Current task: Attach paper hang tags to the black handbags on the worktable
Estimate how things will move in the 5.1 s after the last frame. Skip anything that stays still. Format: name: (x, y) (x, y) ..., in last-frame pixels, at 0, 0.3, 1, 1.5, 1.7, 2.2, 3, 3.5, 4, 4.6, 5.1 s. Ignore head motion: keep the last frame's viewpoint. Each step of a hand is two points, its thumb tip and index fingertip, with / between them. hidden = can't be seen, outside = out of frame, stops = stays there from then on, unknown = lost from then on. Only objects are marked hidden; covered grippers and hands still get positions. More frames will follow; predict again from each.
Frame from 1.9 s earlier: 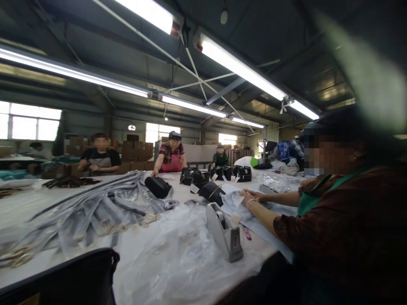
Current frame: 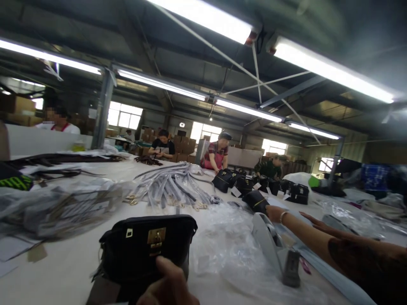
small white paper tag: hidden hidden hidden (118, 291) (124, 283) (133, 300) (130, 266) (127, 267) (136, 256) (138, 251) (137, 253)

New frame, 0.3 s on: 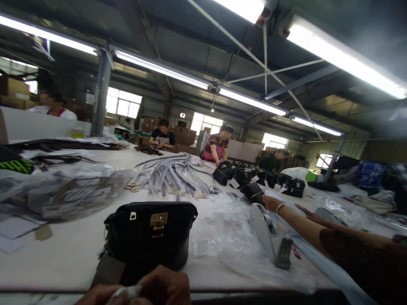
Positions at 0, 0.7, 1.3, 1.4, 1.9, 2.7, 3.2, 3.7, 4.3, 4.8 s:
small white paper tag: hidden hidden (122, 270) (127, 263) (136, 278) (132, 249) (130, 249) (138, 240) (140, 235) (139, 237)

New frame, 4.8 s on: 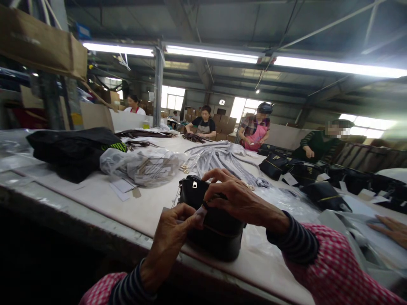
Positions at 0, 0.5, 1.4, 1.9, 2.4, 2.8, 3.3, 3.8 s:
small white paper tag: (200, 215) (202, 215) (210, 211) (207, 210) (204, 211) (203, 208) stops
left hand: (205, 212)/(199, 223) (206, 211)/(202, 221) (217, 206)/(210, 209) (214, 203)/(209, 208) (210, 204)/(207, 209) (206, 197)/(205, 206) (212, 199)/(207, 206) (210, 198)/(209, 208)
right hand: (209, 203)/(208, 205) (209, 203)/(208, 205) (225, 198)/(213, 193) (220, 205)/(210, 202) (214, 207)/(206, 205) (212, 204)/(208, 204) (212, 202)/(209, 202) (204, 198)/(207, 202)

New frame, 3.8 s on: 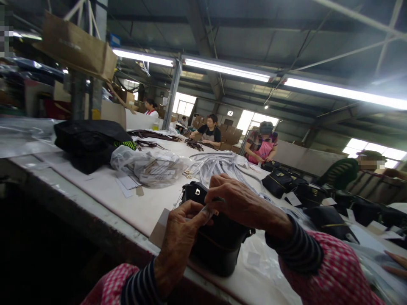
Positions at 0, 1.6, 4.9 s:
black handbag with gold lock: (215, 232) (214, 232) (199, 222)
left hand: (213, 206)/(210, 215) (210, 207)/(212, 224) (210, 212)/(212, 222)
right hand: (208, 205)/(210, 210) (215, 209)/(210, 213) (210, 206)/(219, 218)

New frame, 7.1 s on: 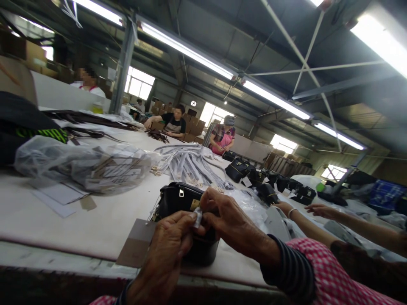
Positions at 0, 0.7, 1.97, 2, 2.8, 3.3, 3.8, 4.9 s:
black handbag with gold lock: (189, 224) (189, 230) (188, 243) (187, 242) (189, 243) (194, 231) (194, 230) (200, 234)
small white paper tag: hidden hidden (115, 233) (116, 237) (145, 226) (164, 187) (167, 186) (177, 193)
left hand: (199, 213)/(200, 227) (193, 215)/(194, 228) (114, 191)/(141, 195) (109, 194)/(142, 197) (144, 220)/(148, 222) (165, 185)/(164, 188) (167, 182)/(167, 188) (177, 187)/(177, 193)
right hand: (208, 216)/(202, 211) (200, 220)/(193, 213) (194, 233)/(186, 227) (182, 243)/(172, 239) (167, 212)/(164, 202) (178, 191)/(173, 190) (177, 188)/(176, 193) (189, 190)/(183, 190)

